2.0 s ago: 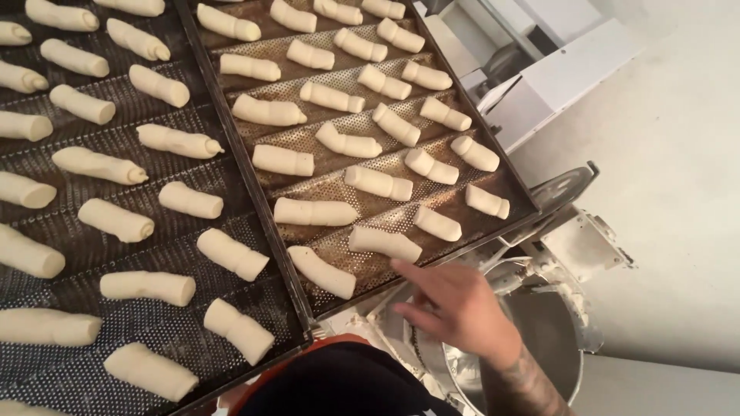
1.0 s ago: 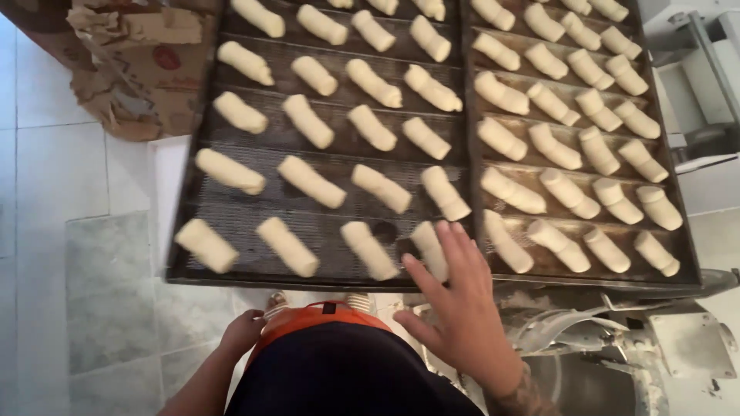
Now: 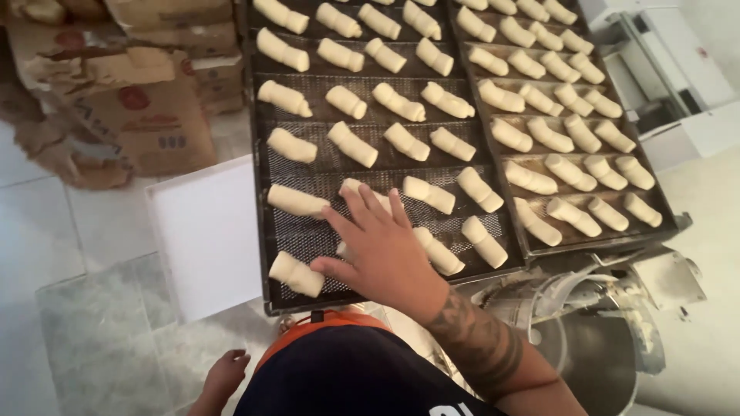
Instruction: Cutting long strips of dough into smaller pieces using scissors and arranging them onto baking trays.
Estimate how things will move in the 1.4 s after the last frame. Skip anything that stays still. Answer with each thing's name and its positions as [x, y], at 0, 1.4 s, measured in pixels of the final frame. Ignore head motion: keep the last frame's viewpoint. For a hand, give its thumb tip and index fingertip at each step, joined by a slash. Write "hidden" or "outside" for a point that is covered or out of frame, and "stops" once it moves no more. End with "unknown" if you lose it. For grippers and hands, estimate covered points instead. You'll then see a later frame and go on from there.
left hand: [247, 353]/[244, 354] [277, 317]/[273, 319]
right hand: [316, 265]/[329, 206] [465, 197]/[478, 154]

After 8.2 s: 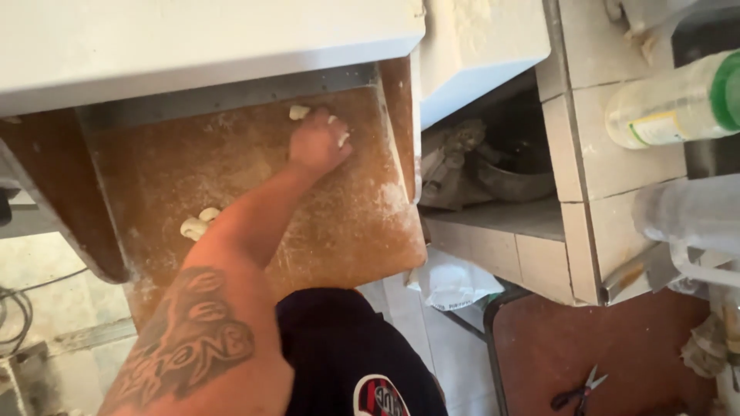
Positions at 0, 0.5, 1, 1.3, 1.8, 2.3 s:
clump of dough scraps: [336, 131] [270, 158] [226, 219] [222, 208] [268, 217] [277, 209]
left hand: [349, 143]/[341, 131] [276, 150]/[266, 113] [243, 234]/[227, 221] [237, 208]/[211, 196] [287, 236]/[272, 200] [286, 215]/[273, 202]

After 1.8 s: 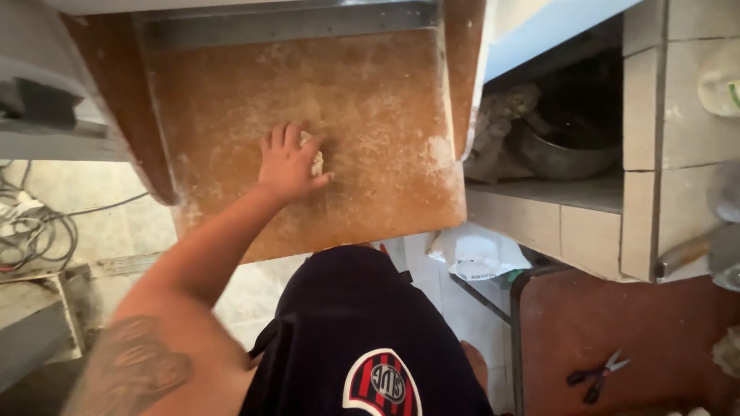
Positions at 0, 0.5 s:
left hand: [328, 177]/[317, 140] [330, 156]/[318, 142]
right hand: [459, 357]/[465, 345] [433, 344]/[433, 343]

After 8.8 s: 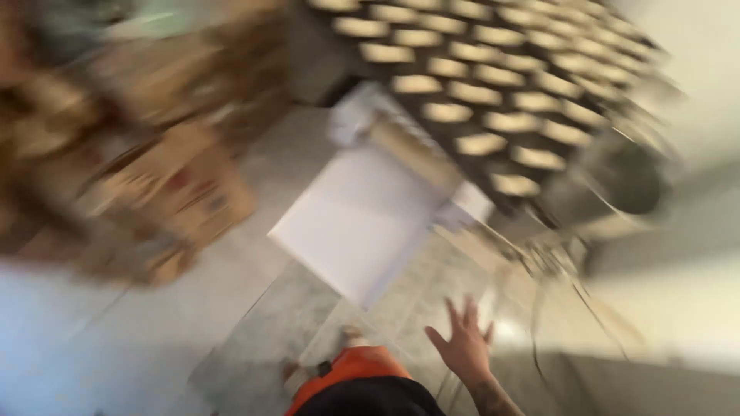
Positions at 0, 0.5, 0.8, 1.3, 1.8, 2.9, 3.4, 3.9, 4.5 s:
perforated baking tray with dough pieces: hidden outside outside outside outside outside outside [479, 176] [586, 123]

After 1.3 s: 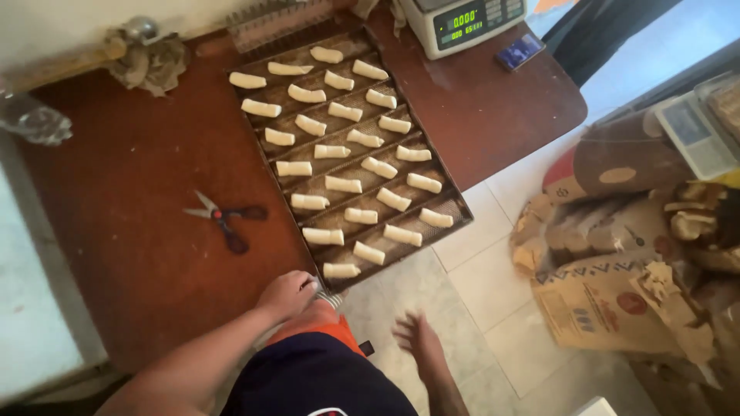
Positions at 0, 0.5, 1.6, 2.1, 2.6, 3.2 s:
perforated baking tray with dough pieces: [343, 159] [341, 156] [363, 209] [626, 291] outside outside
left hand: [313, 284]/[313, 290] [275, 208]/[279, 207] [265, 101]/[266, 118] unknown
right hand: [424, 313]/[404, 312] [363, 281]/[394, 262] [464, 319]/[442, 325] outside outside outside

